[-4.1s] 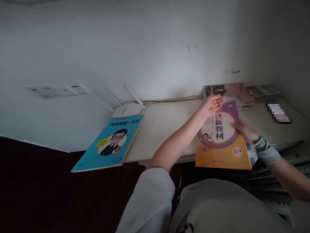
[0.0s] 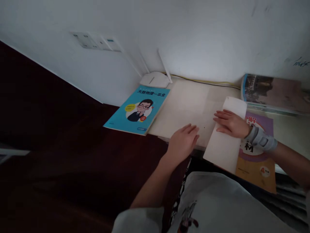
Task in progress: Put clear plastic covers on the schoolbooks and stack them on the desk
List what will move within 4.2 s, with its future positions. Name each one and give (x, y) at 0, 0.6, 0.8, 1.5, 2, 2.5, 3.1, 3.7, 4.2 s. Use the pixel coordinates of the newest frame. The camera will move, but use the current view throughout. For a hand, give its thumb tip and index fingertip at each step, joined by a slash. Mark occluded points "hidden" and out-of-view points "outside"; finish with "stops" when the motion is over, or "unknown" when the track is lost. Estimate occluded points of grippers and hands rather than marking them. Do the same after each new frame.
purple and orange schoolbook: (247, 148) (244, 143) (245, 143) (243, 143) (242, 143) (239, 142) (241, 140) stops
clear plastic book cover: (199, 123) (197, 125) (195, 125) (192, 119) (193, 122) (192, 122) (190, 117) stops
left hand: (199, 136)/(201, 129) (199, 125)/(200, 125) (197, 126)/(198, 127) (185, 120)/(184, 120) (192, 124)/(191, 124) (192, 130)/(193, 129) (188, 136)/(190, 134) (188, 143)/(190, 141) (189, 145)/(192, 143)
right hand: (215, 130)/(212, 121) (204, 131)/(209, 133) (207, 136)/(213, 137) (205, 145)/(212, 144) (208, 141)/(211, 142) (200, 138)/(204, 136) (205, 160)/(205, 146) (205, 153)/(206, 143) (200, 151)/(200, 142)

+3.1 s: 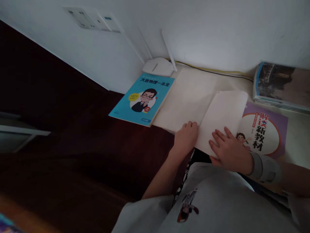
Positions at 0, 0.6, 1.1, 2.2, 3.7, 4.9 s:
purple and orange schoolbook: (249, 139) (249, 138) (248, 138) (248, 139) (244, 141) (243, 141)
left hand: (193, 130)/(195, 129) (193, 138)/(195, 135) (194, 140)/(196, 137) (188, 134)/(191, 140) (191, 148)/(192, 151) (203, 139)/(213, 129)
right hand: (210, 156)/(210, 142) (211, 150)/(212, 139) (205, 147)/(205, 137) (205, 144)/(204, 135) (224, 91)/(225, 94) (231, 93)/(233, 97)

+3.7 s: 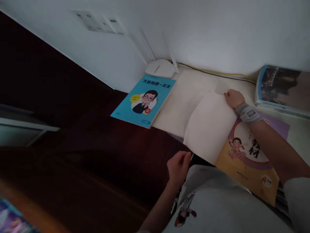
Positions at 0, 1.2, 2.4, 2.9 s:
clear plastic book cover: (196, 116) (197, 112) (192, 110) (195, 109)
left hand: (190, 152)/(190, 155) (202, 143)/(213, 133) (175, 113)/(174, 106) (181, 110)/(181, 106)
right hand: (226, 93)/(227, 96) (232, 96)/(234, 100) (230, 95)/(231, 92) (193, 143)/(191, 134)

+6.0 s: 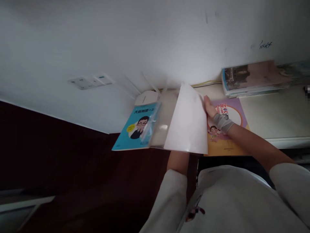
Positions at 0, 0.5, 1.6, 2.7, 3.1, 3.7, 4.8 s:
purple and orange schoolbook: (226, 127) (229, 127) (231, 125) (212, 128) (225, 126) (225, 126) (225, 134)
clear plastic book cover: (202, 119) (235, 116) (213, 113) (173, 121) (224, 123) (226, 124) (226, 134)

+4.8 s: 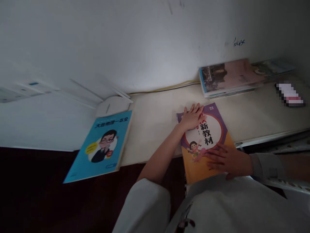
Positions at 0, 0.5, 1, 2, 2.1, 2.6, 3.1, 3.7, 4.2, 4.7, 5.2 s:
purple and orange schoolbook: (207, 141) (209, 141) (216, 125) (206, 126) (206, 126) (202, 123) (206, 137) (203, 143) (201, 144) (207, 133) (206, 121)
clear plastic book cover: (208, 141) (210, 140) (216, 124) (206, 124) (206, 124) (202, 119) (206, 133) (202, 147) (201, 148) (207, 131) (206, 120)
left hand: (205, 115)/(201, 105) (190, 121)/(184, 120) (190, 117)/(185, 115) (176, 111)/(175, 111) (174, 112)/(174, 112) (152, 104)/(149, 105) (151, 138)/(150, 141) (166, 158)/(154, 156) (181, 161)/(181, 156) (183, 118)/(185, 123) (176, 103)/(175, 107)
right hand: (222, 178)/(206, 165) (237, 145)/(225, 143) (242, 106)/(235, 102) (224, 101)/(225, 99) (225, 100)/(226, 99) (235, 83)/(241, 83) (254, 118)/(251, 112) (228, 154)/(213, 153) (201, 159)/(191, 157) (225, 109)/(223, 108) (228, 85)/(233, 94)

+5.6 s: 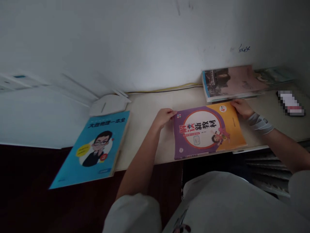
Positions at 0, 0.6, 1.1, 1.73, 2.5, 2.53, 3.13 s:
purple and orange schoolbook: (208, 130) (210, 133) (210, 133) (210, 134) (210, 148) (209, 150) (208, 142)
clear plastic book cover: (208, 129) (210, 132) (210, 133) (210, 134) (210, 148) (209, 150) (208, 142)
left hand: (179, 112)/(174, 117) (187, 115)/(191, 115) (201, 110)/(202, 112) (202, 112)/(202, 114) (217, 168)/(215, 160) (218, 170)/(214, 160) (191, 158)/(194, 146)
right hand: (229, 103)/(232, 108) (228, 108)/(229, 109) (207, 109)/(208, 111) (209, 110)/(210, 111) (211, 121)/(213, 121) (212, 123)/(214, 123) (230, 126)/(224, 129)

